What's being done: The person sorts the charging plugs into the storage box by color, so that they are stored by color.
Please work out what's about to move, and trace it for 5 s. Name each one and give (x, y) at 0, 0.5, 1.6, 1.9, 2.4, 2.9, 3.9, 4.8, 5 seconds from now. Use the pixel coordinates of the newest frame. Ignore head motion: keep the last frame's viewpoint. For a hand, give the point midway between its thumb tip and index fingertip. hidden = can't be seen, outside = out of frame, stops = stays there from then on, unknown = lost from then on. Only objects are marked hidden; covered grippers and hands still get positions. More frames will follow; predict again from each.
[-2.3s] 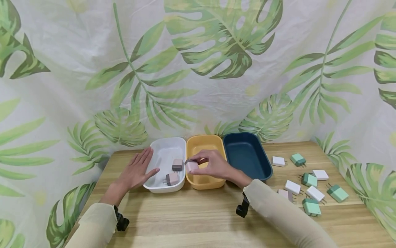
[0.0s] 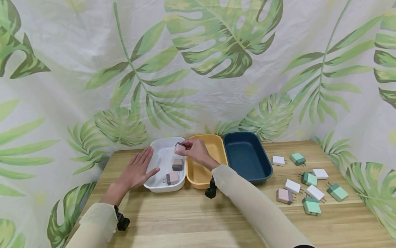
right hand: (172, 148) (173, 146) (182, 150) (185, 151) (188, 158) (193, 166) (215, 182) (238, 193) (244, 194)

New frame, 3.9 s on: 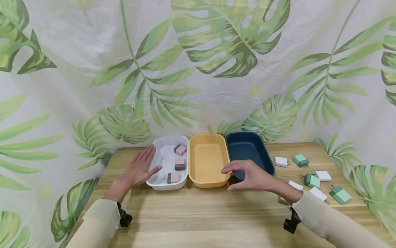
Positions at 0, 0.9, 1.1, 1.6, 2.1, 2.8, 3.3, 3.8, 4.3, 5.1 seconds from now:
right hand: (217, 181) (240, 193) (246, 194) (259, 197) (266, 196) (272, 193) (274, 196) (273, 198) (274, 199) (266, 197)

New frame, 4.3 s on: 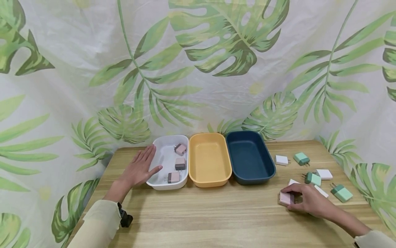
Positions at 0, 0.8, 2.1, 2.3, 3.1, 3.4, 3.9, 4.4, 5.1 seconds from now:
pink and gray charging plug: (286, 198) (279, 198) (247, 182) (241, 181) (217, 174) (208, 170) (196, 163) (189, 159) (177, 158)
right hand: (275, 198) (267, 196) (238, 183) (232, 182) (209, 174) (199, 171) (187, 164) (180, 159) (168, 157)

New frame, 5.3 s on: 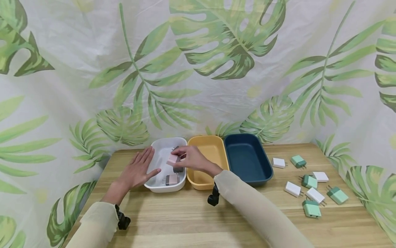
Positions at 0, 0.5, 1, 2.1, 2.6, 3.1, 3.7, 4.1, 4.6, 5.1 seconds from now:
pink and gray charging plug: (174, 159) (173, 160) (158, 174) stops
right hand: (165, 159) (164, 159) (163, 158) (180, 158) (191, 159) (206, 161) (222, 165) (233, 167) (247, 170) (263, 172)

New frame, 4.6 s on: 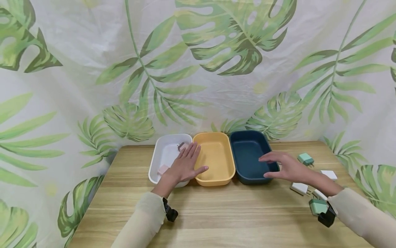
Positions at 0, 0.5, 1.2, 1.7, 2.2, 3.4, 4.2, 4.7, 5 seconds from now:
white charging plug: (299, 187) (299, 187) (299, 187) (299, 187) (299, 185) (299, 183) (292, 168) (279, 164) (271, 161)
right hand: (253, 168) (269, 170) (283, 176) (285, 181) (285, 182) (285, 181) (281, 167) (269, 163) (260, 161)

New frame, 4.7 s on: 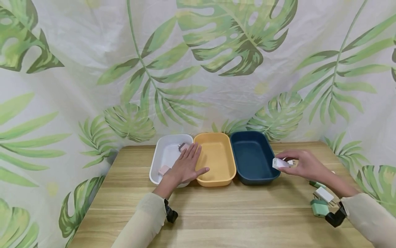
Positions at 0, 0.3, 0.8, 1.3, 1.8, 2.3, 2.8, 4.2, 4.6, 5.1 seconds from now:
white charging plug: (280, 164) (272, 161) (258, 158) (247, 155) (237, 150) (229, 147) (221, 144) (212, 152) stops
right hand: (270, 163) (261, 161) (247, 158) (236, 155) (225, 151) (217, 147) (210, 144) (209, 143) (212, 143) (218, 143)

